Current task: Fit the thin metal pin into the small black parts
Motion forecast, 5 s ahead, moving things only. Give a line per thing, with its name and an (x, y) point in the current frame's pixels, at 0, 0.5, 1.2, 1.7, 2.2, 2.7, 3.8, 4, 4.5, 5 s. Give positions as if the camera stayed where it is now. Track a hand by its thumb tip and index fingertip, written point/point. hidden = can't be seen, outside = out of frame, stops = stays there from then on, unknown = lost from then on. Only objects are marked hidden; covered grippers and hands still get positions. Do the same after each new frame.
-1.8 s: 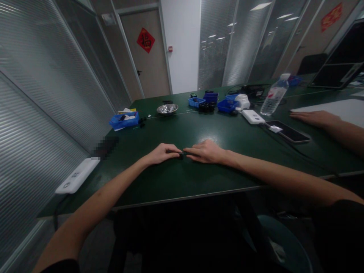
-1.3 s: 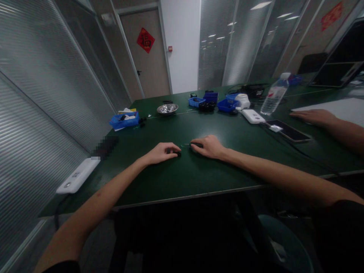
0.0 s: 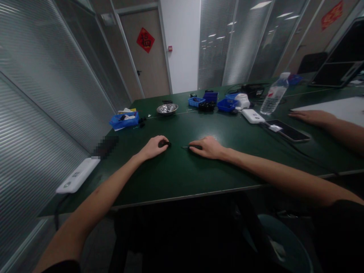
small black part: (169, 144) (133, 137) (133, 137) hidden hidden hidden hidden hidden hidden hidden
small black part: hidden hidden hidden hidden (135, 137) (165, 142) (179, 152) stops
left hand: (168, 146)/(169, 144) (133, 139)/(134, 137) (132, 138)/(133, 136) (132, 138)/(132, 137) (135, 138)/(133, 136) (164, 144)/(167, 142) (176, 151)/(180, 150) (178, 153)/(181, 151) (178, 154)/(182, 148) (177, 154)/(182, 151)

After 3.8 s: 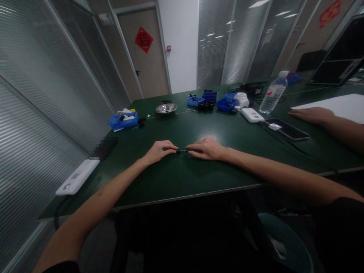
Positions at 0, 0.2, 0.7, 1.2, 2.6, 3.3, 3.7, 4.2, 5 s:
small black part: (178, 152) (180, 153) (179, 153) (180, 152) (132, 138) (132, 139) hidden hidden hidden
left hand: (176, 152)/(179, 150) (178, 154)/(181, 151) (177, 154)/(181, 148) (176, 154)/(181, 151) (130, 140)/(131, 137) (129, 139)/(132, 136) (132, 139)/(133, 138) stops

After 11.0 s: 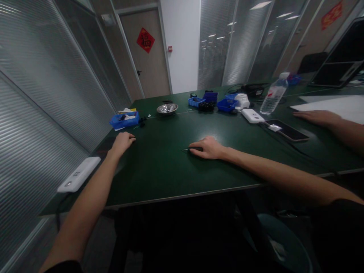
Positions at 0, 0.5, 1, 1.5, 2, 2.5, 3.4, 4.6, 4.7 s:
small black part: (135, 139) (181, 151) (180, 151) (180, 153) (181, 153) (182, 154) (180, 152) (131, 137) (131, 138)
left hand: (135, 140)/(135, 138) (178, 152)/(181, 148) (176, 152)/(181, 150) (176, 152)/(181, 150) (179, 153)/(183, 152) (179, 154)/(185, 154) (178, 154)/(184, 152) (131, 139)/(131, 137) (130, 139)/(131, 136)

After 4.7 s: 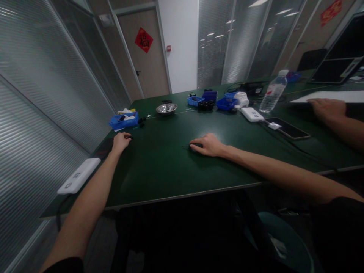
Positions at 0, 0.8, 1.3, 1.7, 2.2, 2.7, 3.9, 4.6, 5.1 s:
small black part: hidden hidden hidden hidden hidden (138, 137) (183, 152) stops
left hand: (130, 140)/(131, 136) (129, 140)/(131, 137) (130, 138)/(131, 136) (129, 138)/(129, 134) (127, 138)/(128, 134) (139, 137)/(137, 136) (179, 153)/(183, 151) (177, 152)/(181, 147) (179, 153)/(182, 151)

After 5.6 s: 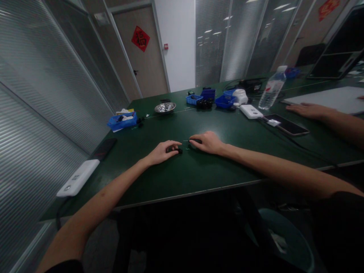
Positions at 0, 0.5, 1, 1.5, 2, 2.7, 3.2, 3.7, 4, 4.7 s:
thin metal pin tool with dark handle: (188, 140) (189, 140) (189, 140) (188, 140) (189, 141) (188, 141) (185, 148) (184, 149) (185, 150) (188, 142)
small black part: (180, 150) (189, 150) (149, 139) (130, 139) hidden hidden hidden hidden hidden hidden
small black part: hidden hidden hidden hidden hidden (142, 137) (178, 150) stops
left hand: (178, 152)/(182, 146) (188, 153)/(192, 150) (148, 140)/(151, 139) (127, 140)/(130, 138) (127, 139)/(131, 137) (140, 138)/(144, 136) (175, 151)/(179, 146) (174, 150)/(179, 149) (176, 152)/(181, 149) (175, 153)/(178, 151)
right hand: (191, 142)/(190, 139) (192, 141)/(191, 139) (192, 142)/(190, 139) (192, 142)/(190, 139) (192, 142)/(190, 140) (191, 143)/(190, 140) (191, 151)/(186, 148) (190, 153)/(185, 148) (190, 153)/(184, 148) (191, 144)/(189, 142)

